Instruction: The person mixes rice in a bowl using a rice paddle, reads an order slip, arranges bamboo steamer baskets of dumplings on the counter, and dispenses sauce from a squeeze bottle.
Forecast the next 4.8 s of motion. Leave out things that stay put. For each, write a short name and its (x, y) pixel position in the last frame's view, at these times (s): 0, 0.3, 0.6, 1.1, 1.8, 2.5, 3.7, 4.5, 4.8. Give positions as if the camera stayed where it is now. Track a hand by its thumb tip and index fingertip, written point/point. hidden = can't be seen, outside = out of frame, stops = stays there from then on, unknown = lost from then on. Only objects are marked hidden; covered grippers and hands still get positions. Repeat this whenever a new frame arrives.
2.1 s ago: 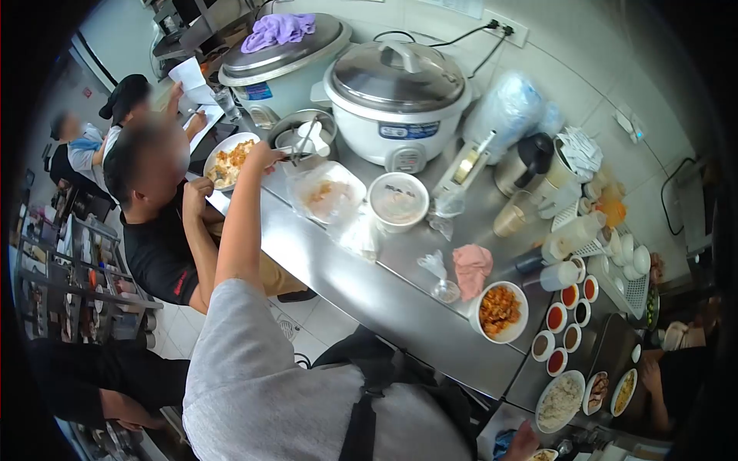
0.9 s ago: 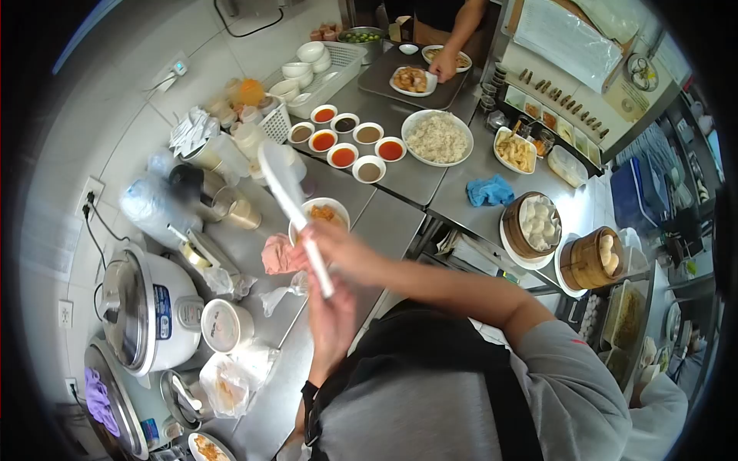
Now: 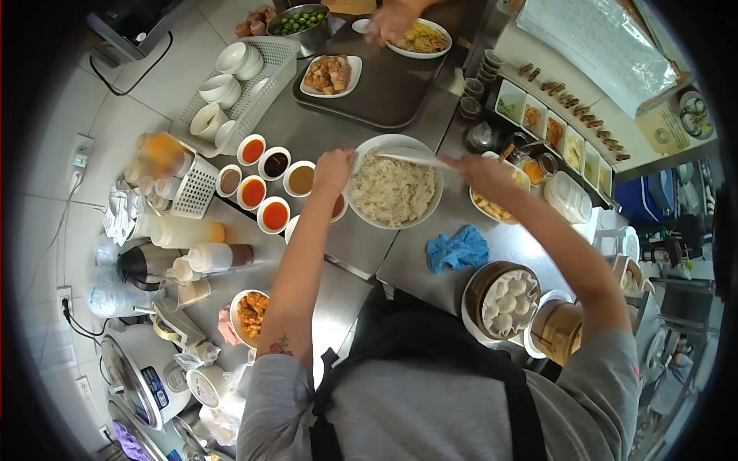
white plastic rice paddle: (413, 159) (405, 179) (402, 175) (402, 202) (419, 186) (429, 199) (456, 180) (423, 220) (438, 183)
large white bowl of rice: (393, 183) (401, 186) (399, 186) (400, 186) (399, 187) (402, 186) (410, 191) (402, 197) (402, 198)
left hand: (355, 153)/(355, 152) (359, 160)/(360, 157) (357, 161)/(363, 164) (360, 164)/(362, 168) (359, 168)/(363, 170) (359, 166)/(358, 162) (373, 204)/(371, 203) (394, 238)/(410, 238) (410, 242)/(428, 239)
right hand: (465, 173)/(441, 162) (451, 212)/(432, 189) (460, 212)/(436, 185) (464, 226)/(432, 202) (482, 214)/(454, 193) (481, 230)/(460, 206) (482, 222)/(475, 190) (459, 265)/(446, 234) (468, 220)/(458, 189)

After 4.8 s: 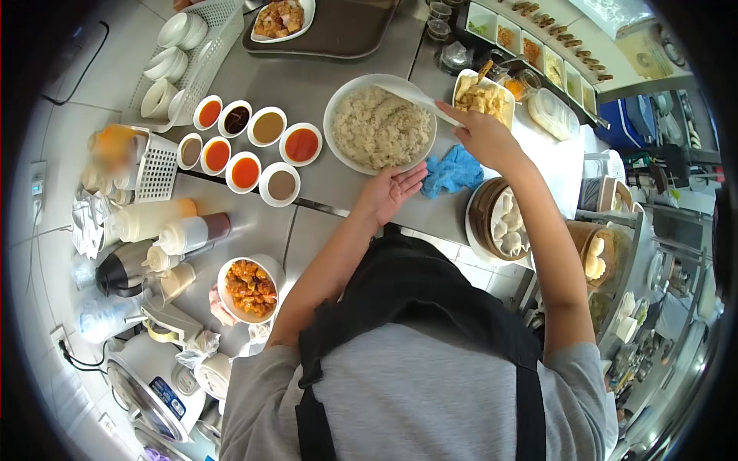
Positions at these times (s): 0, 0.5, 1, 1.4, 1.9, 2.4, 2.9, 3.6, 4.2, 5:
white plastic rice paddle: (420, 100) (404, 136) (403, 156) (359, 231) (209, 450) hidden hidden hidden hidden hidden
large white bowl of rice: (381, 124) (382, 126) (381, 125) (381, 125) (381, 125) (381, 125) (381, 125) (393, 121) (392, 111) (392, 111)
blue cleaning cloth: (452, 172) (452, 172) (452, 172) (452, 172) (452, 172) (452, 172) (388, 73) (438, 87) (411, 173) (428, 188)
left hand: (399, 168)/(417, 164) (412, 162)/(427, 153) (357, 189)/(350, 177) (394, 243)/(403, 230) (220, 446)/(218, 437) (219, 449)/(221, 448) (295, 166)/(301, 153) (345, 101)/(342, 106) (399, 161)/(409, 176) (422, 202)/(421, 182)
right hand: (461, 133)/(445, 102) (440, 189)/(434, 155) (445, 204)/(430, 165) (415, 277)/(401, 245) (448, 185)/(435, 163) (460, 102)/(461, 93) (373, 66)/(377, 65) (438, 97)/(442, 97) (407, 168)/(413, 167) (542, 68)/(542, 57)

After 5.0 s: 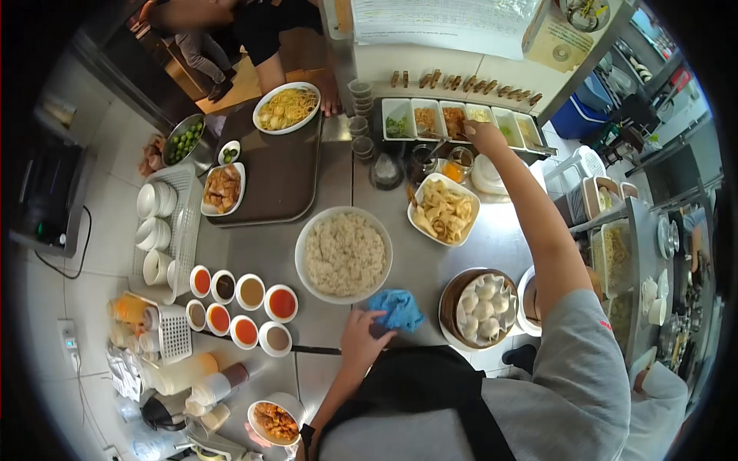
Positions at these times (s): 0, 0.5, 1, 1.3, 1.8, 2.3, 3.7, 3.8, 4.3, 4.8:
large white bowl of rice: (344, 255) (344, 255) (344, 255) (344, 255) (344, 255) (344, 255) (290, 176) (285, 173) stops
blue cleaning cloth: (397, 310) (395, 310) (395, 310) (395, 310) (395, 310) (395, 310) (395, 310) (395, 310) (405, 299) (406, 294)
small metal garnish spoon: hidden (466, 123) (462, 127) (469, 128) (364, 219) (338, 245) (448, 119) hidden hidden hidden
left hand: (390, 330)/(383, 315) (353, 320)/(344, 310) (355, 319)/(348, 311) (348, 324)/(341, 315) (340, 350)/(333, 341) (334, 368)/(330, 361) (276, 209)/(281, 202) (273, 201)/(278, 197) unknown
right hand: (469, 137)/(465, 124) (472, 127)/(473, 127) (472, 135)/(465, 129) (483, 138)/(473, 128) (393, 231)/(379, 220) (367, 247)/(354, 242) (448, 121)/(444, 118) (410, 170)/(398, 168) (396, 292)/(391, 284) (314, 256)/(310, 249)

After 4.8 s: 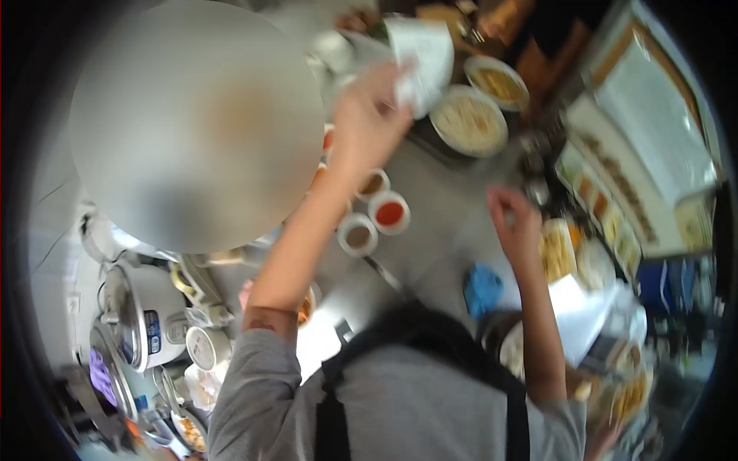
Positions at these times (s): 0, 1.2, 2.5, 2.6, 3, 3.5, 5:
printed order slip: (421, 60) (455, 194) (452, 193) (455, 193) (455, 194) (455, 194) hidden
left hand: (406, 107)/(407, 68) (447, 213)/(451, 187) stops
right hand: (494, 202)/(494, 194) (463, 205)/(464, 202) (469, 203)/(467, 197) (471, 198)/(469, 191) (461, 204)/(462, 201) (460, 203)/(462, 201) (476, 282)/(472, 277)

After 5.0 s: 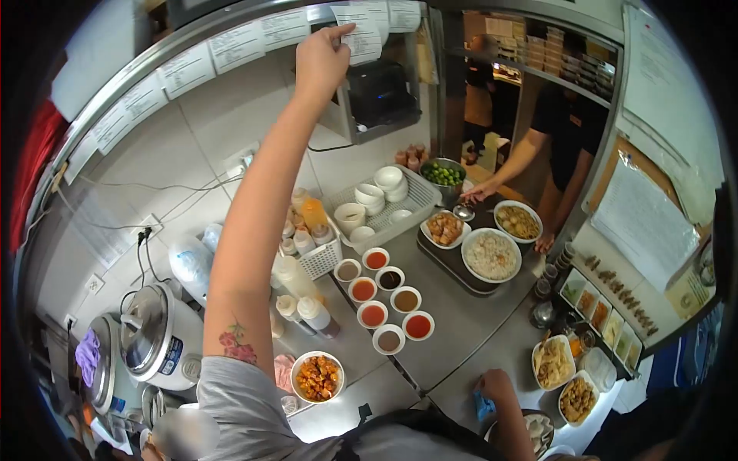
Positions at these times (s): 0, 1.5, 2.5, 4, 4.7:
printed order slip: (360, 35) (321, 24) hidden hidden hidden
printed order slip: hidden (413, 295) outside hidden hidden
left hand: (343, 46)/(351, 25) (379, 329)/(406, 326) outside unknown
right hand: (483, 389)/(480, 385) (414, 269)/(410, 256) outside unknown

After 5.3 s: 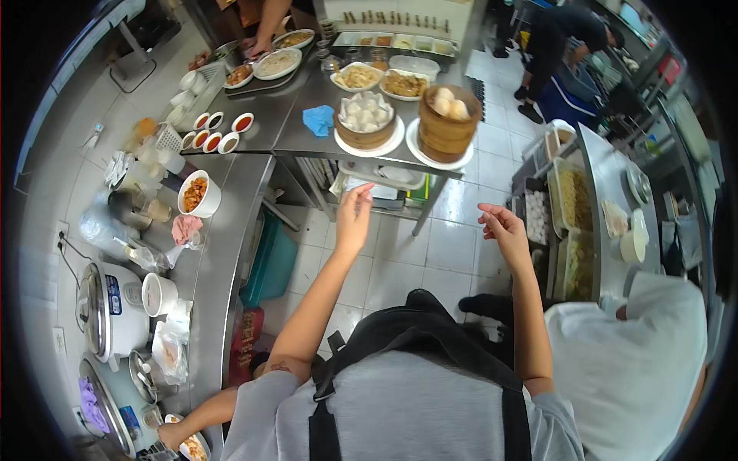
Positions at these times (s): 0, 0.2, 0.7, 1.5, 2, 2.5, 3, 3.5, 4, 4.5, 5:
blue cleaning cloth: (318, 120) (318, 120) (327, 148) (338, 159) (286, 136) stops
bamboo steamer basket with three dumplings: (450, 109) (450, 109) (450, 109) (450, 109) (450, 109) (450, 109) (454, 109) (447, 105) (446, 88) (403, 34) (311, 90)
bamboo steamer basket with four dumplings: (446, 135) (446, 135) (446, 135) (446, 135) (446, 135) (446, 135) (446, 135) (446, 135) (446, 135) (446, 135) (444, 119)
left hand: (370, 195)/(371, 186) (332, 148)/(332, 142) (319, 146)/(319, 138) (307, 146)/(312, 140) (278, 118)/(278, 109) (393, 99)/(404, 111) (421, 94)/(428, 112) (414, 95)/(424, 107) (430, 87)/(422, 92) (370, 37)/(368, 49) (293, 100)/(292, 117)
right hand: (487, 214)/(480, 209) (429, 181)/(423, 174) (384, 145)/(395, 141) (322, 147)/(327, 148) (351, 190)/(356, 198) (471, 159)/(473, 163) (472, 140)/(467, 147) (469, 132)/(468, 130) (468, 137)/(465, 139) (471, 137)/(466, 139) (466, 111)/(469, 113)

